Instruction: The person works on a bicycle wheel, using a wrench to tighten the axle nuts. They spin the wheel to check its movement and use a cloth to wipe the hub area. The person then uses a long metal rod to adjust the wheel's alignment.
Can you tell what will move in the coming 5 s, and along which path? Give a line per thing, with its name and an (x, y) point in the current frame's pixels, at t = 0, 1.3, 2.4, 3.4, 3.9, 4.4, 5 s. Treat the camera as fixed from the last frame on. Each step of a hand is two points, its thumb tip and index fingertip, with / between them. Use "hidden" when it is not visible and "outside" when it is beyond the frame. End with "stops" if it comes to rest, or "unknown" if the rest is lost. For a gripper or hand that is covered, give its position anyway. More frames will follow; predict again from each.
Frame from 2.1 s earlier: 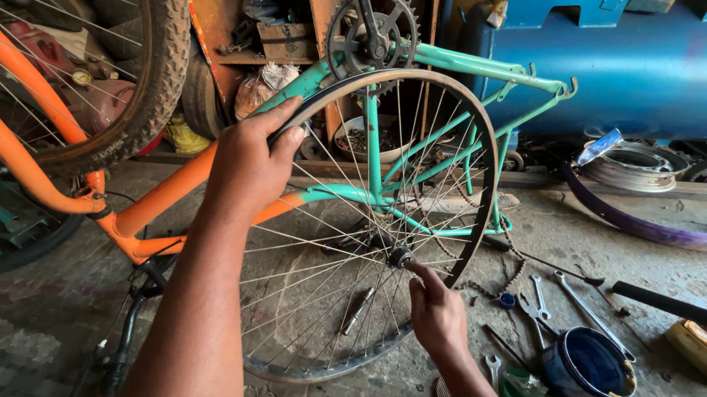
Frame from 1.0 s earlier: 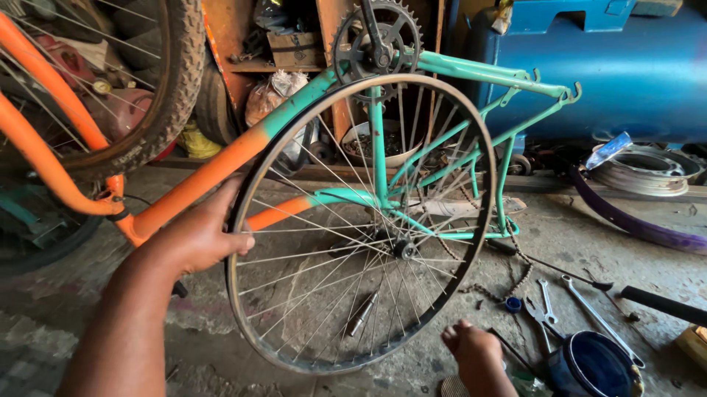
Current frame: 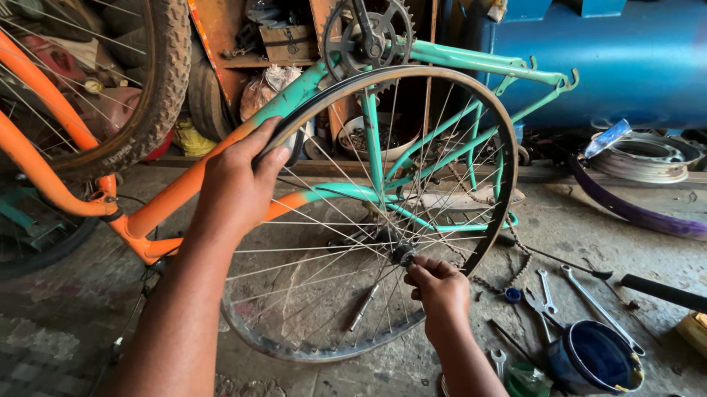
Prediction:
spoked bicycle wheel without tire: (378, 223) (369, 213) (371, 214) (363, 218) (323, 226) (291, 218) (295, 202)
left hand: (285, 151)/(274, 118) (238, 186)/(219, 162) (245, 187)/(222, 161) (371, 258)/(373, 202) (343, 260)/(318, 207) (321, 243)/(269, 208) (328, 231)/(275, 206)
right hand: (413, 267)/(414, 261) (404, 270)/(386, 247) (401, 257)/(387, 243) (444, 281)/(439, 275) (414, 227)/(397, 224) (345, 224)/(321, 225) (316, 252)/(321, 216)

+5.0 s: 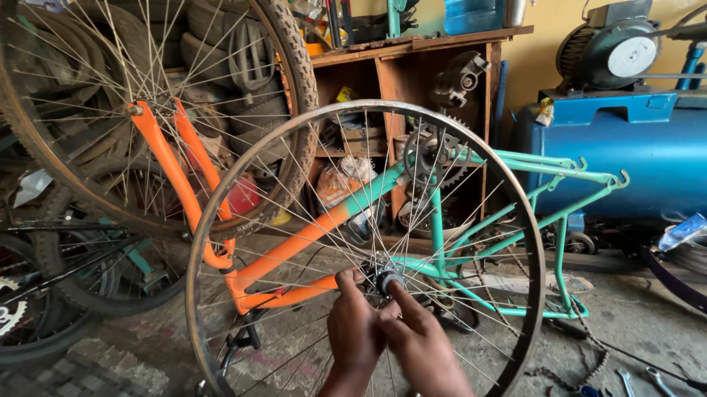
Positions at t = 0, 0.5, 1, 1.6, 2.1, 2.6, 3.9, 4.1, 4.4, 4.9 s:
spoked bicycle wheel without tire: (371, 271) (366, 263) (348, 266) (361, 281) (375, 290) (383, 286) (398, 230) (397, 224) (378, 208) (404, 199)
left hand: (398, 300)/(354, 273) (395, 289)/(343, 263) (385, 299)/(346, 260) (399, 310)/(374, 269) (403, 322)/(394, 277) (424, 325)/(400, 269) (400, 301)/(388, 269) (384, 304)/(377, 268) (383, 284)/(370, 264) (365, 258)/(361, 249)
right hand: (388, 317)/(392, 286) (494, 288)/(482, 282) (477, 289)/(463, 293) (433, 302)/(428, 292) (433, 307)/(436, 302) (459, 313)/(455, 303) (400, 291)/(404, 295) (408, 289)/(409, 291) (424, 285)/(420, 271) (420, 279)/(433, 254)

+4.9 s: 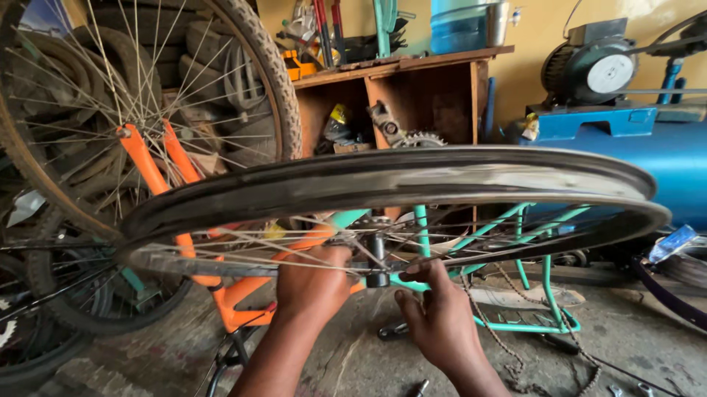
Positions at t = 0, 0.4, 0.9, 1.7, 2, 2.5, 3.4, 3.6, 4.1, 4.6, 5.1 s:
spoked bicycle wheel without tire: (387, 215) (345, 207) (342, 231) (342, 233) (338, 235) (399, 259) (403, 280) (400, 279) (405, 271) (402, 267) (399, 274)
thin bent metal rod: hidden hidden hidden hidden hidden hidden outside outside outside outside (596, 341)
left hand: (349, 274)/(345, 265) (366, 282)/(345, 273) (371, 288)/(346, 280) (374, 290)/(344, 286) (384, 291)/(353, 288) (427, 303)/(401, 297) (397, 336)/(395, 312) (396, 336)/(397, 316) (421, 320)/(400, 307) (435, 318)/(408, 309) (428, 319)/(400, 317)
right hand: (401, 295)/(414, 270) (419, 279)/(443, 235) (400, 308)/(392, 269) (424, 298)/(422, 278) (524, 322)/(522, 317) (693, 396)/(697, 395) outside outside outside (549, 275)/(543, 273) (486, 317)/(483, 314)

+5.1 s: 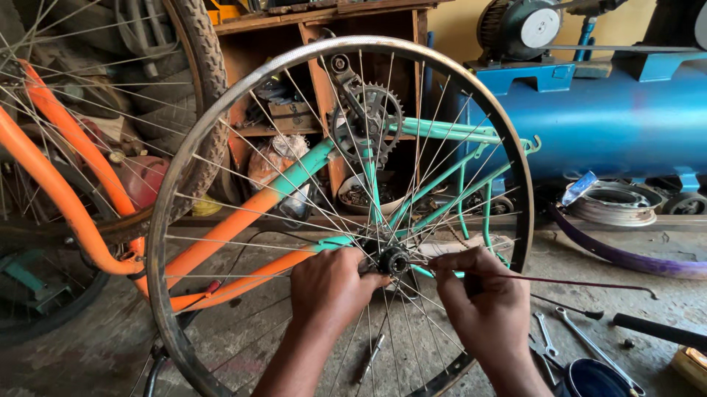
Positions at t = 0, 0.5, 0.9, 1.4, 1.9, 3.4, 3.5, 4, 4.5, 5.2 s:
spoked bicycle wheel without tire: (353, 237) (359, 235) (360, 235) (361, 232) (366, 232) (413, 231) (413, 232) (410, 232) stops
thin bent metal rod: (541, 280) (526, 291) hidden hidden hidden hidden hidden hidden hidden hidden
left hand: (386, 279)/(356, 280) (388, 278)/(358, 282) (391, 278)/(362, 280) (394, 276)/(364, 273) (398, 276)/(367, 277) (424, 266)/(399, 280) stops
right hand: (442, 271)/(440, 268) (430, 275)/(428, 268) (518, 249)/(512, 243) (455, 281)/(447, 254) (424, 294)/(409, 256) (437, 275)/(448, 247) stops

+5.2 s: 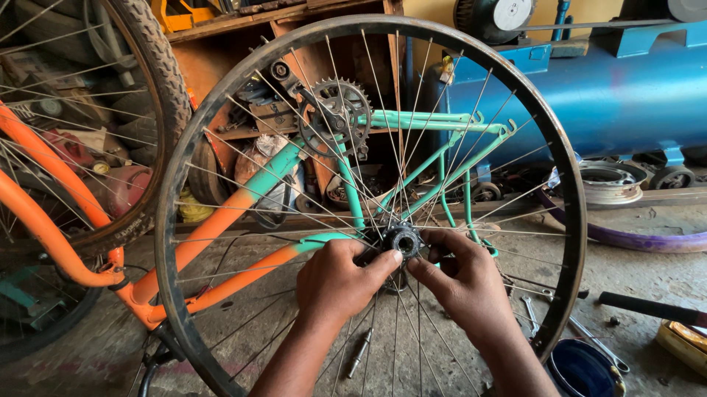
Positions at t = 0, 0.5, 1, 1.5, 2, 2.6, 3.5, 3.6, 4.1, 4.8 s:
spoked bicycle wheel without tire: (378, 227) (380, 228) (379, 229) (381, 229) (316, 224) (308, 256) (313, 268) (312, 269) (306, 275) (338, 272)
small green jar: hidden hidden hidden hidden outside hidden hidden hidden hidden (492, 266)
left hand: (399, 258)/(377, 275) (399, 261)/(379, 272) (400, 261)/(378, 275) (400, 260)/(378, 274) (378, 263)/(349, 269) (371, 291)/(350, 300) (374, 307)/(354, 313) (373, 306)/(353, 313) (373, 314)/(347, 322) (432, 269)/(420, 284)
right hand: (413, 266)/(420, 239) (412, 266)/(419, 241) (418, 253)/(419, 242) (420, 250)/(419, 244) (540, 325)/(528, 320) outside outside/(505, 375) outside/(507, 378) outside/(504, 393) (484, 295)/(464, 232)

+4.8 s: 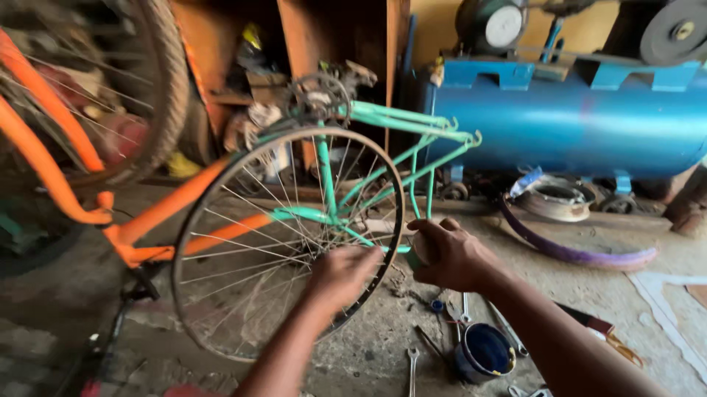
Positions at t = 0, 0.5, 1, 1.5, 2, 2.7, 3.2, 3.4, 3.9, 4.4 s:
small green jar: (418, 254) (514, 292) outside outside outside outside hidden hidden hidden hidden
dark blue tub: (485, 353) (485, 353) (485, 353) (485, 353) (485, 353) (485, 353) (485, 353) (485, 353) (482, 357) outside
round dark blue lid: hidden hidden outside outside outside outside outside (554, 343) (486, 341) outside
left hand: (376, 251)/(368, 262) (491, 245)/(477, 245) outside outside/(635, 385) (589, 395)/(547, 362) outside/(553, 362) (512, 345)/(485, 293) (488, 347)/(461, 300) (432, 356)/(408, 318) (505, 346)/(481, 309)
right hand: (415, 277)/(411, 224) (475, 304)/(483, 224) outside outside outside outside outside (532, 358)/(565, 367) (460, 371)/(485, 362) outside

